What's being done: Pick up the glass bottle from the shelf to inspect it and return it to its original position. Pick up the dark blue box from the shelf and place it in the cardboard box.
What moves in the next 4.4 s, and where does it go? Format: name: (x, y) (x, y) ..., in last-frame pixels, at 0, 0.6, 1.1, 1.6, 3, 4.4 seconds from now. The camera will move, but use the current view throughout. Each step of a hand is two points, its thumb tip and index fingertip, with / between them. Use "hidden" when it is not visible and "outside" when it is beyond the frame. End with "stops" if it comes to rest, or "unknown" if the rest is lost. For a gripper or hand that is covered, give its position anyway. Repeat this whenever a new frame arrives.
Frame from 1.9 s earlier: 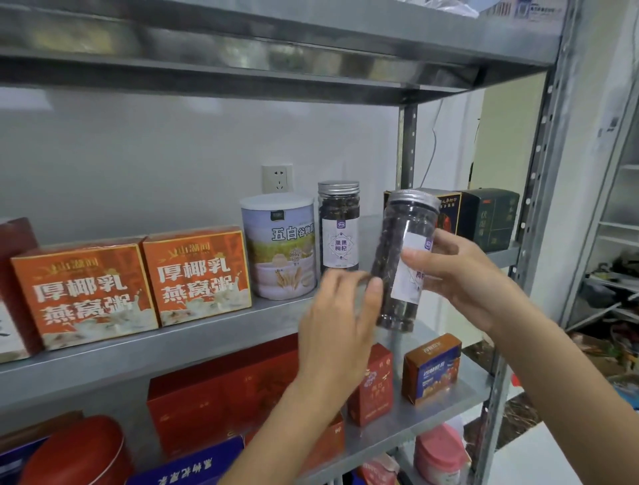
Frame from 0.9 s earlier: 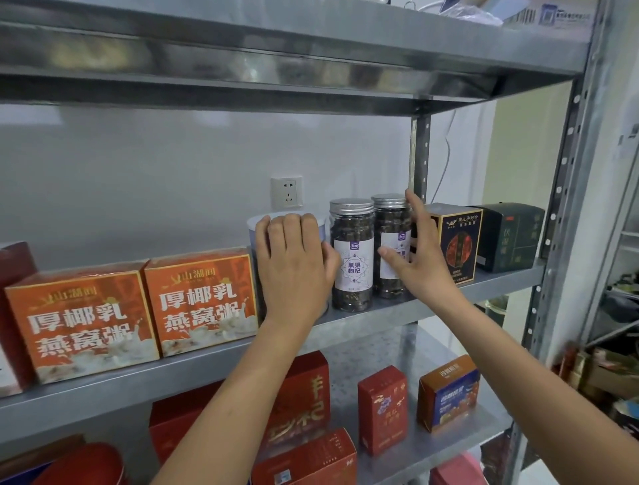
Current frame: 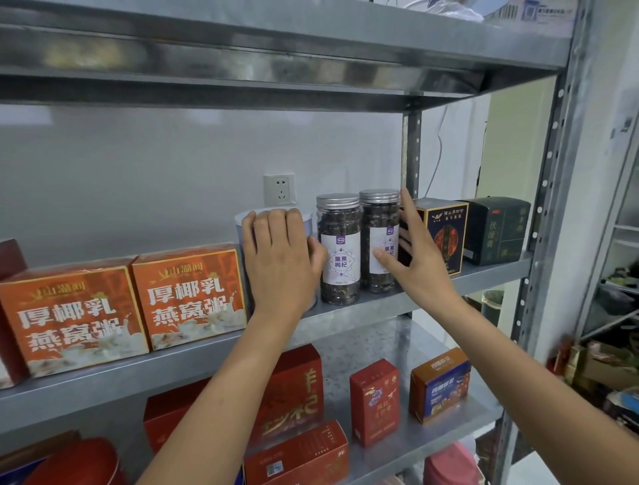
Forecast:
dark blue box with gold trim: (442, 235) (442, 235) (448, 242) (473, 245) (493, 433) (475, 423)
left hand: (304, 235)/(289, 218) (337, 261)/(310, 221) (373, 334)/(356, 296) (375, 338)/(353, 297) (444, 422)/(417, 384) (435, 408)/(421, 391)
right hand: (374, 248)/(402, 188) (410, 253)/(469, 201) (410, 258)/(468, 206) (414, 258)/(478, 205) (493, 432)/(457, 372) (486, 427)/(444, 404)

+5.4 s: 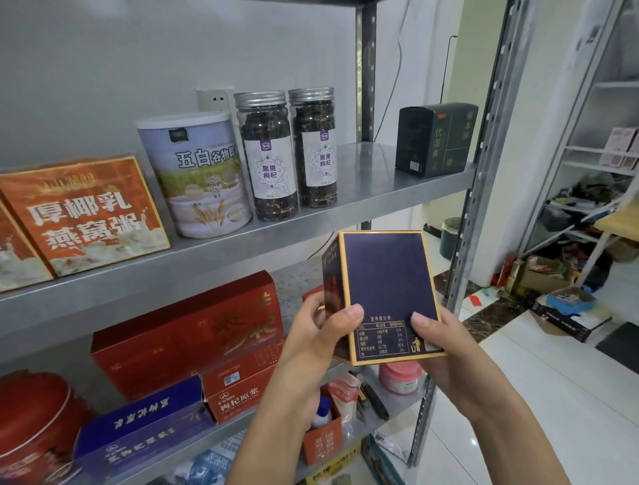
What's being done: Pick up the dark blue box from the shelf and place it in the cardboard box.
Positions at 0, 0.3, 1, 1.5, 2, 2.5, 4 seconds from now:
dark blue box with gold trim: (384, 296) (393, 300) (377, 313) (391, 316) (375, 323) (402, 300) (515, 421)
left hand: (363, 322)/(357, 294) (378, 319)/(360, 275) (374, 297)/(356, 263) (373, 299)/(372, 270) (363, 278)/(356, 261) (390, 275)/(369, 256) (510, 460)/(498, 321)
right hand: (402, 325)/(377, 290) (408, 338)/(392, 277) (399, 337)/(407, 272) (395, 348)/(389, 304) (384, 369)/(398, 287) (395, 351)/(457, 273) outside/(560, 350)

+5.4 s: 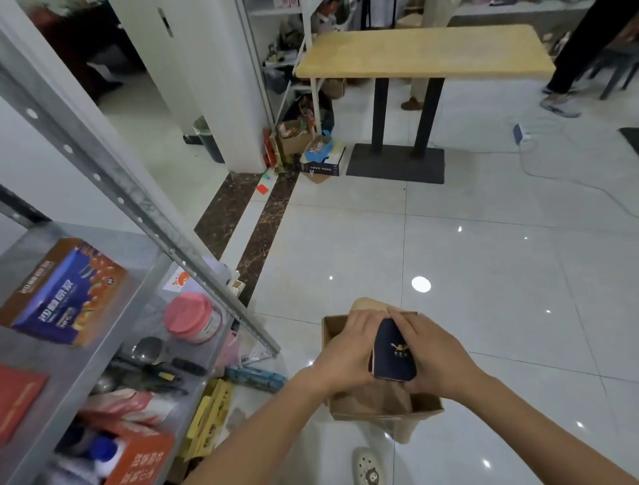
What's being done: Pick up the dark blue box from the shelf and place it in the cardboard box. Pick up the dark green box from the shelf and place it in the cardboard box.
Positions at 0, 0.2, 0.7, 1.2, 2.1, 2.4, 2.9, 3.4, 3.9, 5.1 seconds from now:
dark blue box with gold trim: (392, 350) (393, 341) (398, 341) (401, 334) (403, 335) hidden hidden hidden hidden hidden
left hand: (399, 370)/(394, 313) (382, 363)/(380, 297) (346, 334)/(327, 308) (342, 344)/(326, 319) (353, 335)/(328, 310) (328, 322)/(303, 306) (85, 337)/outside outside outside outside
right hand: (390, 376)/(387, 301) (391, 369)/(398, 312) (383, 368)/(414, 342) (396, 360)/(395, 317) (365, 343)/(370, 329) (369, 314)/(377, 303) (120, 312)/(136, 221) outside outside outside

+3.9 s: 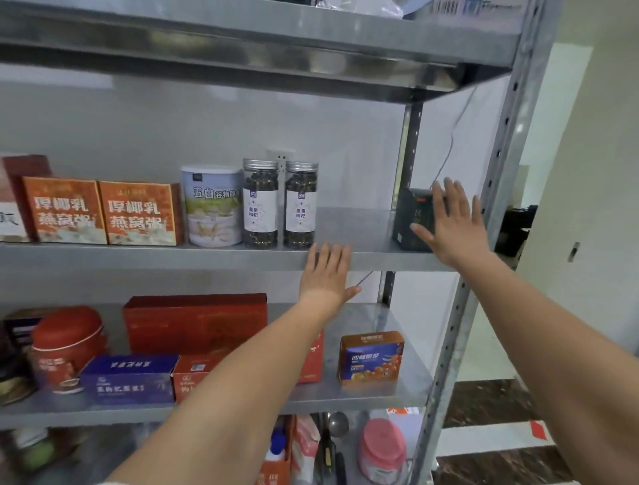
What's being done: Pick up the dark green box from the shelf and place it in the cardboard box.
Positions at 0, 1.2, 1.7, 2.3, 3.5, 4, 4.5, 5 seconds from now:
dark green box: (417, 219) (408, 229) (386, 266) (330, 343) (273, 349) (285, 336) (262, 329) (274, 347)
left hand: (360, 280)/(345, 237) (383, 276)/(342, 236) (399, 305)/(359, 252) (308, 378)/(314, 323) (244, 391)/(255, 333) (263, 356)/(253, 319) (275, 357)/(241, 297) (263, 346)/(263, 309)
right hand: (415, 221)/(439, 181) (392, 229)/(427, 204) (376, 270)/(410, 241) (340, 349)/(341, 333) (280, 373)/(297, 335) (280, 364)/(330, 312) (253, 385)/(310, 311) (281, 377)/(297, 327)

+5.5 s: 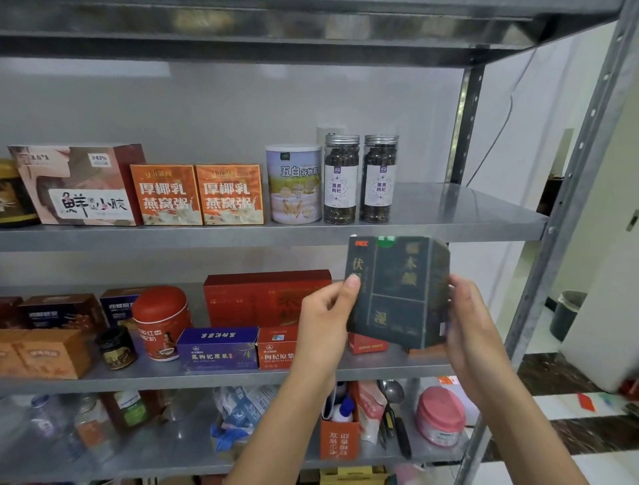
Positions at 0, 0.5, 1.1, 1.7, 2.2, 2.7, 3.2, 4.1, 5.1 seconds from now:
dark green box: (397, 291) (427, 300) (436, 307) (468, 317) (545, 401) outside outside outside outside
left hand: (355, 277)/(377, 287) (401, 295)/(397, 268) (433, 307)/(413, 286) (431, 304)/(430, 278) (553, 419)/(525, 331) outside/(564, 360) outside outside outside
right hand: (452, 285)/(426, 270) (456, 293)/(432, 282) (460, 297)/(450, 281) (522, 316)/(489, 292) (543, 428)/(538, 369) outside outside outside outside

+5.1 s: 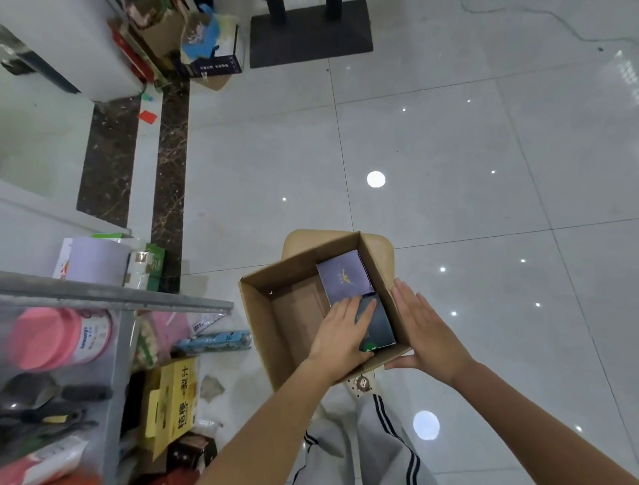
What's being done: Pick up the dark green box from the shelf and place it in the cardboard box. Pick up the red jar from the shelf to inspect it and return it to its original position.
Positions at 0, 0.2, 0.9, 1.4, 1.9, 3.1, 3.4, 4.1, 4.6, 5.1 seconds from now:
dark green box: (373, 324) (373, 321) (361, 319) (359, 329) (359, 329) hidden hidden hidden hidden hidden
left hand: (372, 349)/(371, 298) (376, 343)/(371, 295) (350, 334)/(354, 320) (291, 325)/(243, 289) outside unknown
right hand: (381, 368)/(392, 292) (383, 367)/(394, 293) (379, 368)/(389, 289) (361, 339)/(364, 252) outside unknown

